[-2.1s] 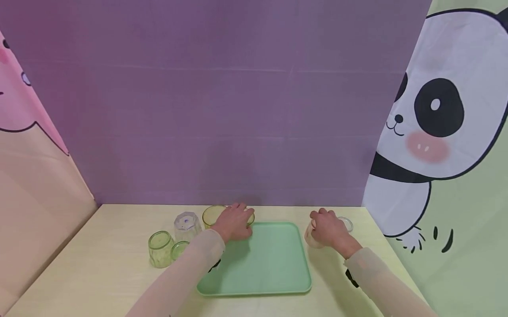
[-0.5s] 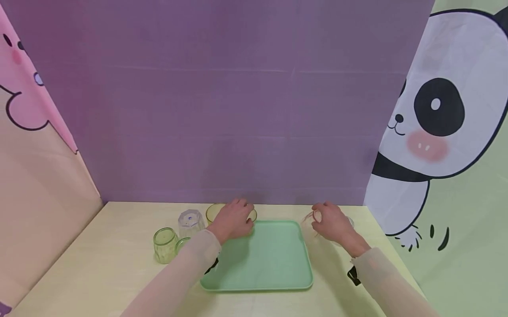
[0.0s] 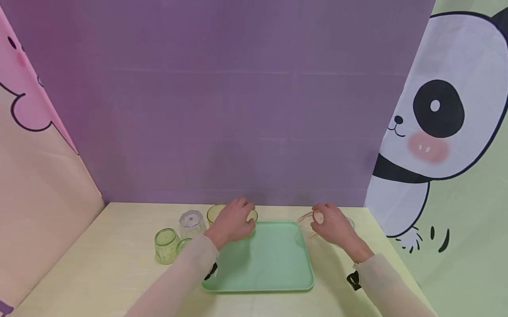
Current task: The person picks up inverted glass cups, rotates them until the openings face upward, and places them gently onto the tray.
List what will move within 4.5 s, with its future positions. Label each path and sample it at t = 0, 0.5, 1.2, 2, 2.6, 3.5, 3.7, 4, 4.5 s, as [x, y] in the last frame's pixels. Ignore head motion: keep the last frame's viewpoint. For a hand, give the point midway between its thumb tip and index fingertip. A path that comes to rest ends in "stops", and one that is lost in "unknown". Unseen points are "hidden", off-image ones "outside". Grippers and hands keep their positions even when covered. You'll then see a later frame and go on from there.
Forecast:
pink-tinted glass cup: [310, 226] [307, 227] [301, 227] [296, 228] [291, 230] [284, 233] [283, 234] stops
left hand: [246, 213] [248, 217] [248, 218] [250, 217] [254, 218] [260, 225] stops
right hand: [305, 215] [304, 217] [299, 218] [295, 219] [292, 222] [286, 226] stops

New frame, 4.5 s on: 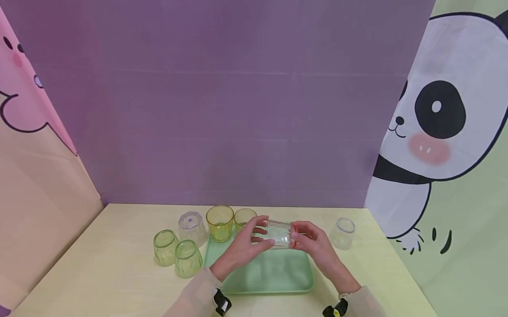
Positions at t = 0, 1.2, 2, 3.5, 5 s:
pink-tinted glass cup: [280, 235] [282, 231] [282, 223] [279, 218] [272, 219]
left hand: [264, 226] [270, 223] [273, 218] [277, 214] [270, 215]
right hand: [283, 227] [288, 228] [298, 225] [317, 216] [330, 221]

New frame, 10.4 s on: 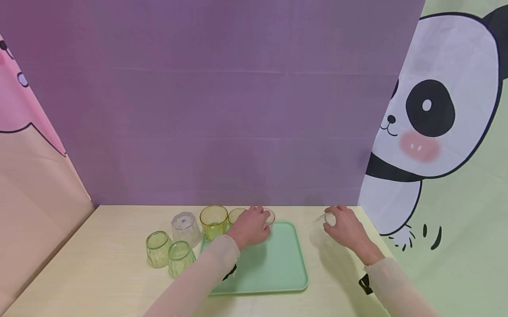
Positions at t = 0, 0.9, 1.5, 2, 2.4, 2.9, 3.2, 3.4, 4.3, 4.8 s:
clear glass cup: [324, 228] [318, 227] [312, 228] [306, 229] [301, 230] [297, 229] [293, 229] [292, 229] stops
left hand: [261, 221] [264, 222] [266, 224] [268, 224] [270, 224] [273, 227] [274, 227] [273, 226] stops
right hand: [317, 216] [314, 217] [311, 219] [306, 220] [303, 220] [300, 220] [298, 220] [297, 220] stops

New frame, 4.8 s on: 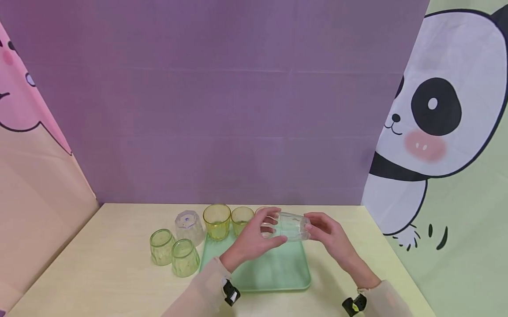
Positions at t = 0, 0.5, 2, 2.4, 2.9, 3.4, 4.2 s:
clear glass cup: [291, 226] [291, 222] [291, 209] stops
left hand: [277, 222] [278, 218] [282, 205] [284, 203] [285, 202] [288, 203] [289, 206]
right hand: [296, 220] [299, 223] [287, 265] [285, 275] [286, 281] [286, 284] [284, 287]

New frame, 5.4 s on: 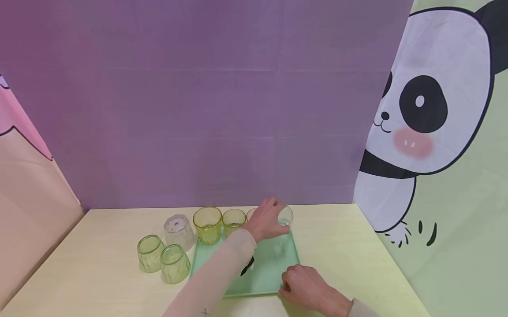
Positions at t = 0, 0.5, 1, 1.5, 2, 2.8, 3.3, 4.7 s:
left hand: [279, 214] [279, 216] [280, 216] [280, 216] [279, 215] [267, 233] [254, 250] [193, 242]

